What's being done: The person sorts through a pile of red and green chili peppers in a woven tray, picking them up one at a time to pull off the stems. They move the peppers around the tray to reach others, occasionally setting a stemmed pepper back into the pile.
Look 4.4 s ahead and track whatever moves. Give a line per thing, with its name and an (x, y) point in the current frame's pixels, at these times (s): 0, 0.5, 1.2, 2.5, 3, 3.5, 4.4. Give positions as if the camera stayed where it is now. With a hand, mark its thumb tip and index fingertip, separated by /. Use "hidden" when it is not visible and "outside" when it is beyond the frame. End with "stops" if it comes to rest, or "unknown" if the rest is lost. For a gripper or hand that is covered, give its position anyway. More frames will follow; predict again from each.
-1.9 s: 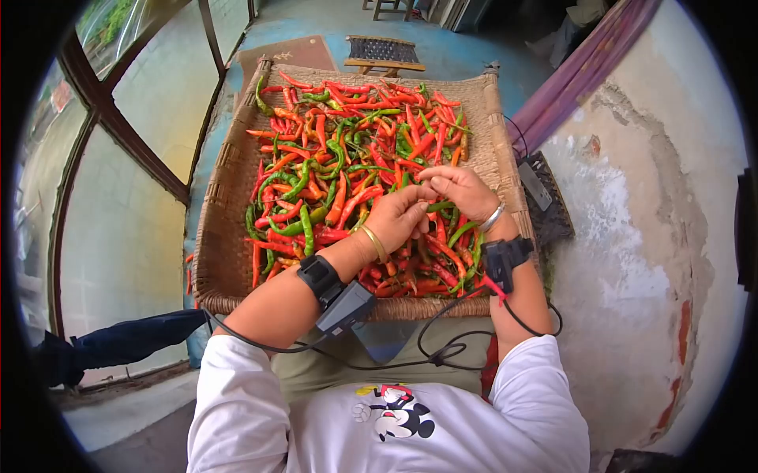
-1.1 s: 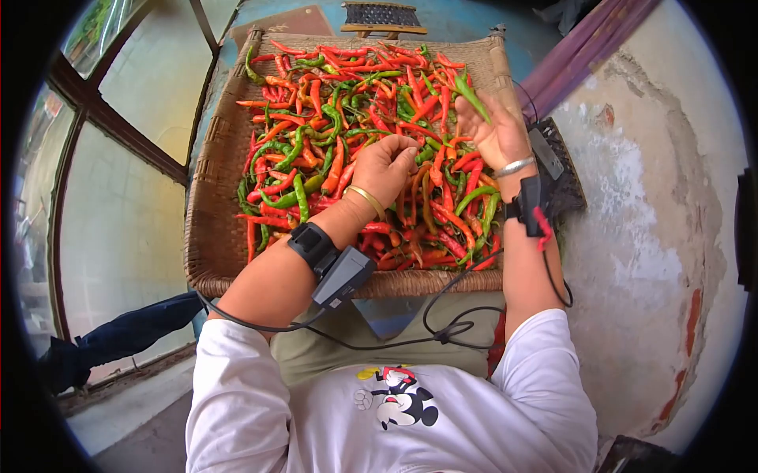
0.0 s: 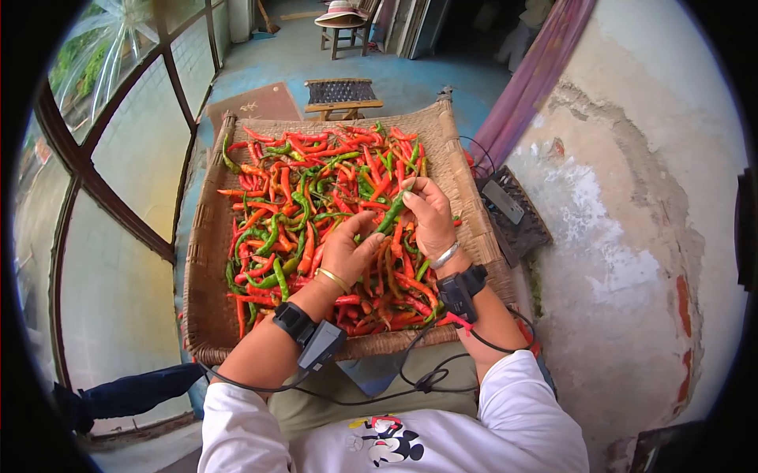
brownish orange chili pepper: hidden hidden hidden (379, 237) (385, 233) (373, 219) (382, 165)
yellow-green chili pepper: hidden hidden hidden hidden hidden (372, 249) (395, 250)
left hand: (380, 237)/(372, 216) (356, 217)/(359, 217) (380, 262)/(381, 246) (374, 248)/(375, 236) (374, 228)/(376, 230) (346, 207)/(348, 202) (391, 245)/(390, 237)
right hand: (404, 194)/(404, 191) (412, 195)/(407, 204) (390, 245)/(381, 233) (391, 243)/(385, 233) (389, 241)/(386, 232) (382, 237)/(374, 225) (410, 194)/(396, 202)

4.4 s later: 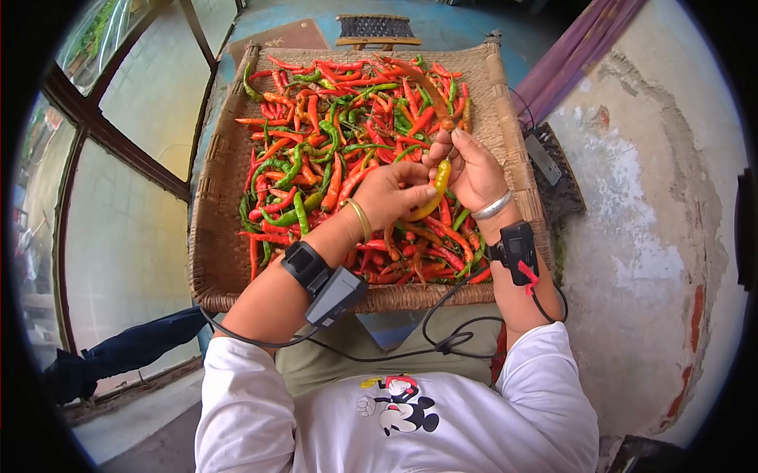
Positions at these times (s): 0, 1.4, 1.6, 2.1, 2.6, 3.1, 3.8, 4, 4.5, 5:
yellow-green chili pepper: (436, 193) (450, 74) (420, 72) (420, 72) (420, 72) (420, 72) (420, 72) (420, 72) hidden hidden
reddish brown chili pepper: hidden hidden hidden hidden hidden (403, 187) (411, 115) (420, 105) (440, 82) (440, 82)
plump green chili pepper: hidden hidden hidden hidden hidden hidden hidden hidden (406, 188) (423, 173)
left hand: (433, 186)/(431, 177) (402, 196)/(388, 169) (406, 203)/(391, 183) (400, 207)/(392, 195) (404, 203)/(402, 193) (389, 175)/(391, 159) (362, 148)/(367, 154) (382, 178)/(379, 174) (390, 190)/(391, 175) (409, 203)/(407, 183)
right hand: (460, 130)/(443, 138) (473, 71)/(466, 81) (477, 74)/(472, 77) (410, 197)/(411, 191) (415, 206)/(415, 194) (415, 198)/(411, 191) (481, 119)/(464, 125) (445, 146)/(453, 126) (413, 178)/(417, 173) (448, 138)/(439, 150)

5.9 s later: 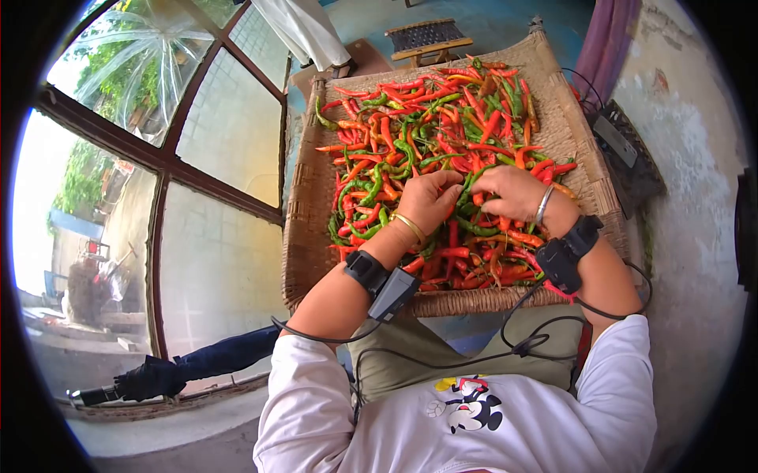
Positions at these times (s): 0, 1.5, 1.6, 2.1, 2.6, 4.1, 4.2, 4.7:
slender green chili pepper: (470, 183) (514, 126) (516, 92) hidden hidden hidden hidden hidden
long curved green chili pepper: hidden hidden hidden hidden hidden (443, 149) (467, 129) (519, 80)
left hand: (459, 187)/(457, 175) (476, 215)/(468, 204) (471, 213)/(464, 203) (448, 187)/(446, 187) (455, 185)/(453, 181) (443, 166)/(452, 177) (436, 160)/(450, 172) (450, 173)/(455, 176)
right hand: (486, 206)/(476, 191) (518, 115)/(505, 128) (534, 91)/(515, 94) (468, 241)/(456, 224) (470, 212)/(462, 199) (463, 187)/(470, 201) (483, 149)/(479, 165) (487, 191)/(481, 177)

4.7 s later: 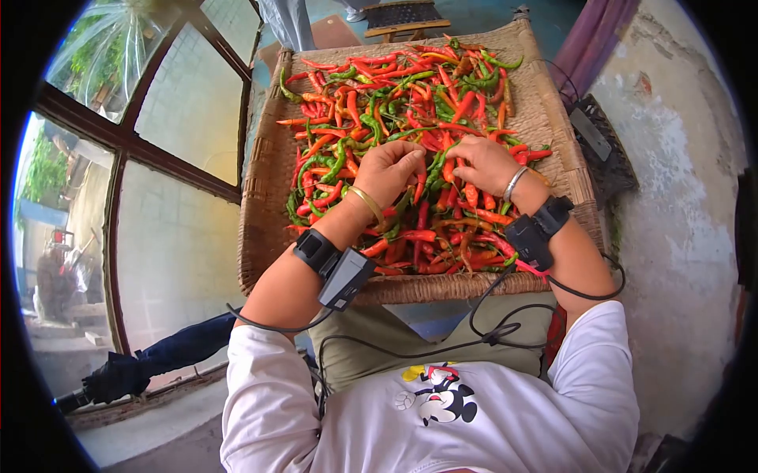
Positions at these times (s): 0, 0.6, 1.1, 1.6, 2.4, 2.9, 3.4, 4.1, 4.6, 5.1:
orange-red chili pepper: (450, 169) (448, 171) (447, 158) (485, 70) hidden hidden hidden hidden hidden hidden
olive green chili pepper: hidden hidden hidden hidden hidden hidden hidden (413, 185) (417, 171) (447, 135)
left hand: (421, 150)/(426, 154) (425, 167)/(425, 164) (449, 184)/(449, 176) (387, 130)/(384, 119) (403, 169)/(390, 164) (439, 192)/(442, 143) (423, 191)/(427, 168) (404, 133)/(399, 130) (400, 128)/(401, 133) (443, 181)/(435, 183)
right hand: (458, 172)/(452, 157) (455, 178)/(445, 171) (461, 125)/(446, 133) (525, 86)/(511, 86) (439, 168)/(431, 168) (460, 133)/(450, 141) (493, 111)/(481, 110) (421, 198)/(417, 185) (422, 178)/(418, 189) (447, 143)/(442, 145)

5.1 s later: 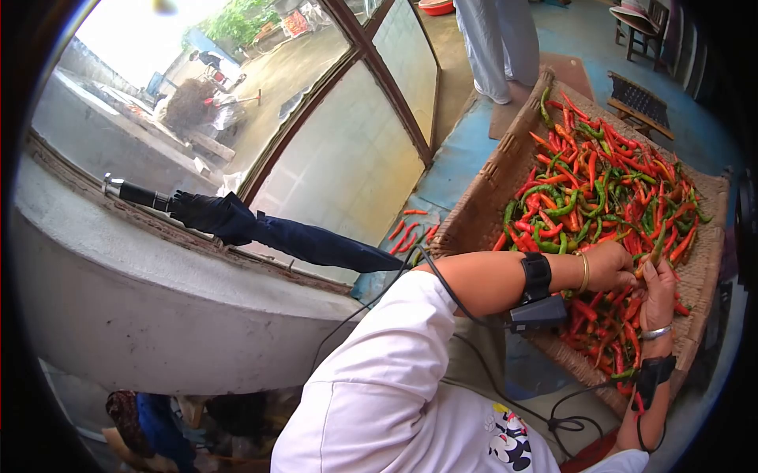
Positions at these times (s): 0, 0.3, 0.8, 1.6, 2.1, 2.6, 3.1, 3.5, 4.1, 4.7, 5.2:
red chili pepper: hidden hidden hidden (612, 243) (619, 260) (638, 256) hidden hidden hidden hidden hidden
smooth green chili pepper: hidden hidden hidden hidden (628, 303) (620, 314) (620, 314) (618, 315) (637, 244) (634, 259) (635, 261)
left hand: (632, 284)/(624, 280) (632, 270)/(631, 264) (598, 272)/(601, 255) (607, 257)/(599, 246) (630, 253)/(626, 253) (643, 247)/(641, 238) (632, 290)/(627, 288) (619, 295)/(625, 286) (640, 260)/(642, 251) (637, 226)/(639, 237) (638, 238)/(636, 228)
right hand: (653, 258)/(647, 256) (677, 252)/(668, 250) (624, 301)/(629, 278) (630, 284)/(634, 277) (646, 294)/(639, 290) (642, 267)/(638, 265) (660, 259)/(654, 263) (653, 266)/(652, 259) (645, 268)/(644, 259) (639, 277)/(630, 275) (637, 279)/(631, 289)

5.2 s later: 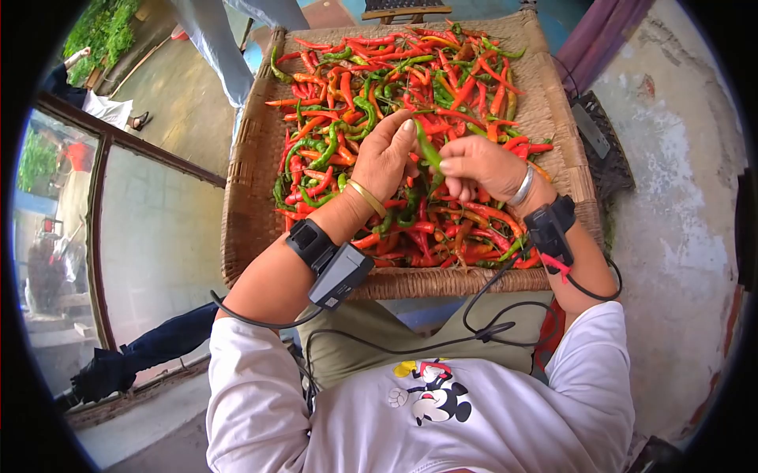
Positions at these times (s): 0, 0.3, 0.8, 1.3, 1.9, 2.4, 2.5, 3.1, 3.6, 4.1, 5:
small green chili pepper: hidden hidden hidden hidden (444, 135) (446, 150) (444, 150) (445, 137) hidden hidden hidden
left hand: (412, 125)/(411, 115) (419, 138)/(417, 131) (413, 177)/(404, 164) (459, 190)/(456, 174) (432, 151)/(436, 161) (442, 168)/(439, 167) (442, 176)/(442, 169) (432, 155)/(436, 161) (403, 127)/(413, 127) (400, 126)/(411, 129) (405, 144)/(402, 130)
right hand: (443, 164)/(445, 177) (509, 90)/(497, 87) (440, 198)/(434, 185) (468, 137)/(469, 142) (460, 95)/(449, 110) (457, 115)/(452, 125) (458, 114)/(452, 127) (456, 111)/(454, 121) (442, 131)/(434, 131) (440, 136)/(439, 151) (427, 146)/(426, 135)

